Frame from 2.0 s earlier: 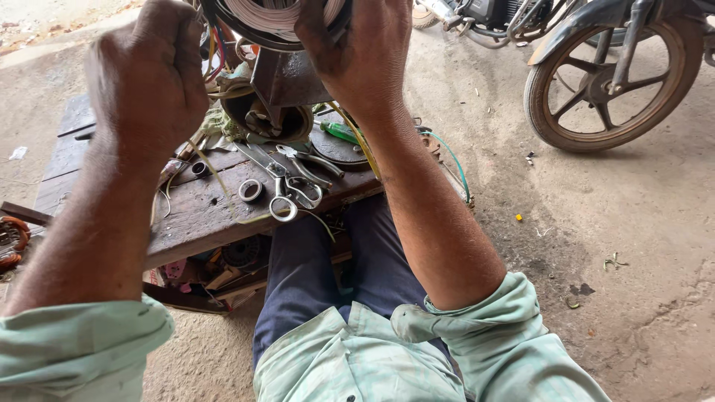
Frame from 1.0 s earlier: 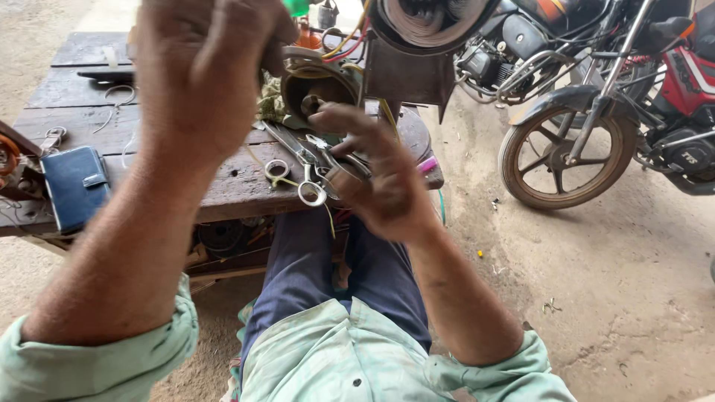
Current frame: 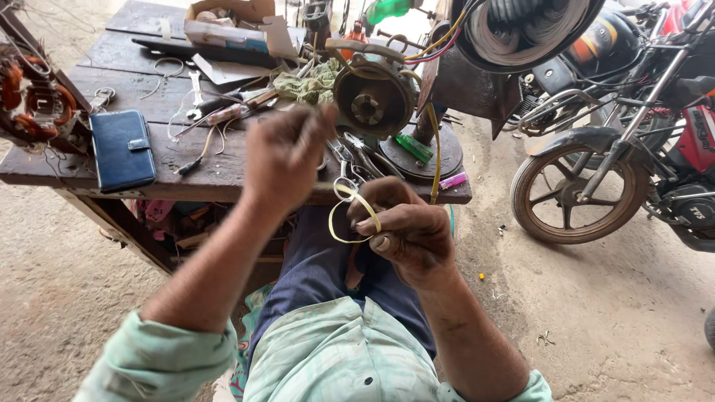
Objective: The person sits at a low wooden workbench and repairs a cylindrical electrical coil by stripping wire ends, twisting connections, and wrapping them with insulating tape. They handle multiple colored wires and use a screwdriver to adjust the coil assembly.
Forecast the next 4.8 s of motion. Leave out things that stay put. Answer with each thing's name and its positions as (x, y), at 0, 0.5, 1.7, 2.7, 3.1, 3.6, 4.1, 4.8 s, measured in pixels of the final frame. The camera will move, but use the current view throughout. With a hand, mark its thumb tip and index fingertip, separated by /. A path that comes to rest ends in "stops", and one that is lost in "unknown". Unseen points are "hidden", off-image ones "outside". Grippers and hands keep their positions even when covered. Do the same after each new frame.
pale yellow binding strip: (355, 199) (377, 221) (361, 277) (438, 293) (437, 294) (450, 302) (466, 291) (510, 51)
left hand: (328, 112)/(326, 148) (350, 177)/(355, 203) (361, 234)/(366, 218) (367, 263)/(372, 246) (363, 265)/(368, 250) (422, 380)/(429, 343) unknown
right hand: (379, 246)/(365, 233) (422, 205)/(415, 192) (364, 240)/(387, 224) (469, 366)/(466, 376) (558, 330)/(547, 329) (590, 359)/(575, 366) (528, 374)/(521, 367) (521, 78)/(530, 80)

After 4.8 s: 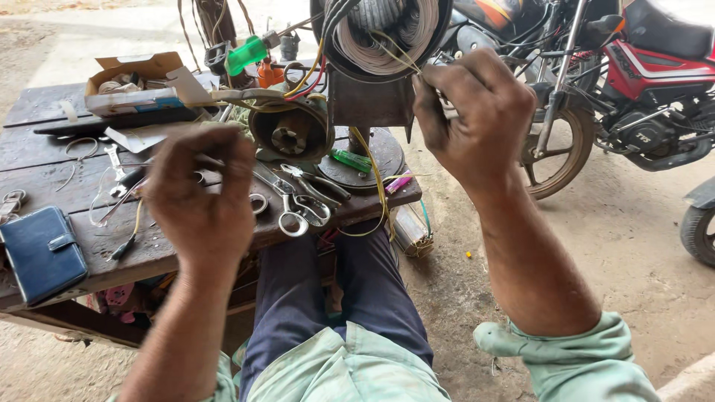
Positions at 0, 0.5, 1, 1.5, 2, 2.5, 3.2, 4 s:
pale yellow binding strip: (400, 54) (384, 37) (377, 204) (375, 198) (377, 194) (374, 196) (379, 201) (374, 203)
green-handled screwdriver: (255, 50) (255, 50) (255, 50) (255, 50) (255, 50) (276, 40) (195, 82) (100, 132)
left hand: (251, 140)/(242, 140) (255, 82)/(233, 46) (278, 68)/(252, 18) (354, 42)/(368, 7) (344, 47)/(352, 22) (287, 54)/(278, 30) (286, 80)/(277, 61) (124, 109)/(114, 87)
right hand: (419, 76)/(428, 76) (395, 56)/(398, 54) (385, 60)/(380, 32) (385, 50)/(382, 24) (367, 60)/(370, 33) (364, 39)/(362, 34) (359, 37)/(358, 19) (356, 53)/(360, 31)

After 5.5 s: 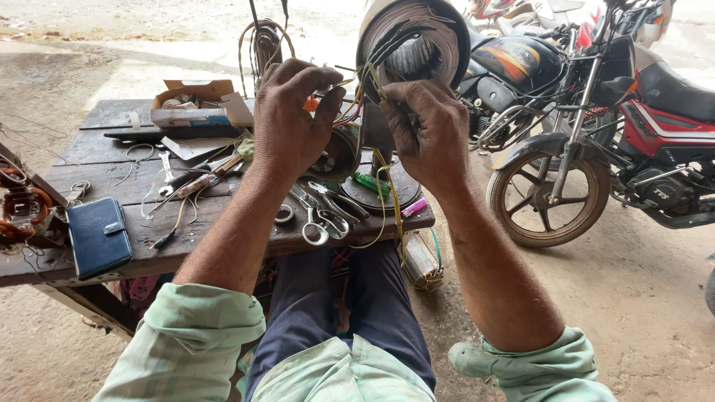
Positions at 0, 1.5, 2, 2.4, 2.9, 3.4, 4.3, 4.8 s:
pale yellow binding strip: (363, 76) (356, 82) (342, 80) (356, 85) (366, 76) (404, 92) (409, 118) (372, 139)
left hand: (338, 90)/(337, 79) (336, 77)/(324, 77) (326, 84)/(338, 60) (319, 84)/(318, 85) (289, 105)/(302, 107) (298, 47)/(305, 57) (394, 128)/(388, 134) (377, 135)/(379, 123)
right hand: (383, 102)/(386, 94) (373, 101)/(373, 98) (363, 93)/(364, 84) (378, 99)/(402, 66) (388, 97)/(398, 99) (465, 104)/(436, 130) unknown

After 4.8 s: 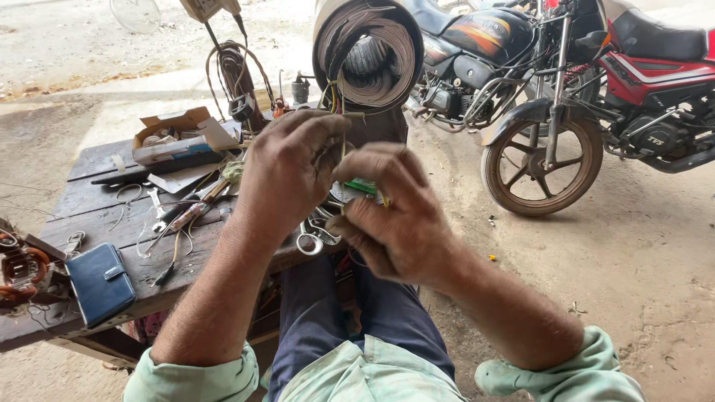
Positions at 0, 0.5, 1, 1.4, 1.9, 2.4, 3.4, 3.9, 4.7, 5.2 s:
pale yellow binding strip: (342, 145) (339, 180) (324, 174) (319, 164) (333, 161) (339, 94) (360, 106) (356, 99) (336, 113) (313, 103)
left hand: (348, 139)/(348, 127) (344, 153)/(335, 149) (329, 150)/(323, 150) (332, 142)/(321, 145) (329, 106)/(314, 127) (284, 110)/(267, 131) (328, 136)/(330, 114) (341, 171)/(337, 171) (311, 162)/(297, 151) (315, 133)/(286, 114)
right hand: (331, 225)/(350, 214) (348, 154)/(349, 137) (347, 138)/(344, 114) (352, 144)/(351, 141) (323, 89)/(307, 73) (435, 67)/(426, 68) (387, 153)/(388, 143) (391, 146)/(393, 134) (415, 143)/(408, 128) (383, 158)/(382, 152)

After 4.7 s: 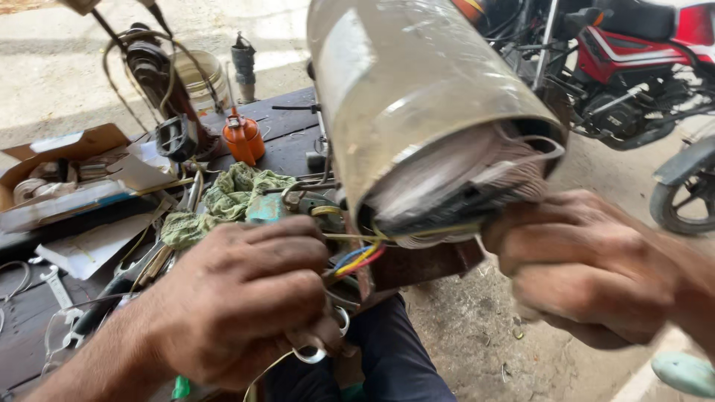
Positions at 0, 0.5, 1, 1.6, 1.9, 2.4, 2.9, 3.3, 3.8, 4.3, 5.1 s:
pale yellow binding strip: (374, 237) (342, 237) (363, 253) (430, 293) (404, 289) (399, 330) (398, 295) (369, 226) (454, 253) (438, 245) (432, 342)
left hand: (340, 326)/(315, 311) (347, 287)/(294, 261) (328, 223)/(250, 181) (338, 325)/(367, 296) (389, 366)/(430, 316) (390, 401)/(425, 355) (381, 321)/(401, 253) (268, 211)/(271, 209) (413, 366)/(378, 324) (400, 345)/(366, 313) (333, 336)/(326, 321)
right hand: (521, 310)/(519, 296) (463, 324)/(460, 313) (409, 386)/(411, 376) (507, 373)/(481, 346) outside/(449, 378) (416, 343)/(384, 278) (403, 300)/(422, 292) (502, 219)/(518, 212) (591, 322)/(542, 311) (507, 362)/(513, 321) (347, 292)/(341, 274)

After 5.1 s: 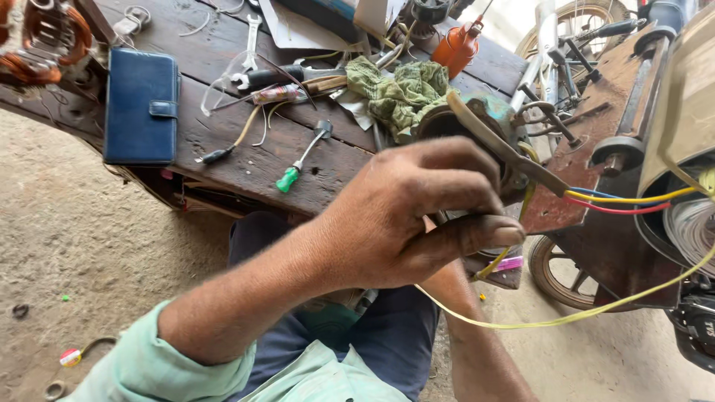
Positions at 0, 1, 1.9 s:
large steel scissors: hidden (415, 229) (442, 327)
left hand: (503, 242)/(487, 229) (371, 230)/(370, 215) (393, 198)/(391, 184)
right hand: (403, 236)/(409, 220) (404, 275)/(422, 262) (432, 351)/(428, 357)

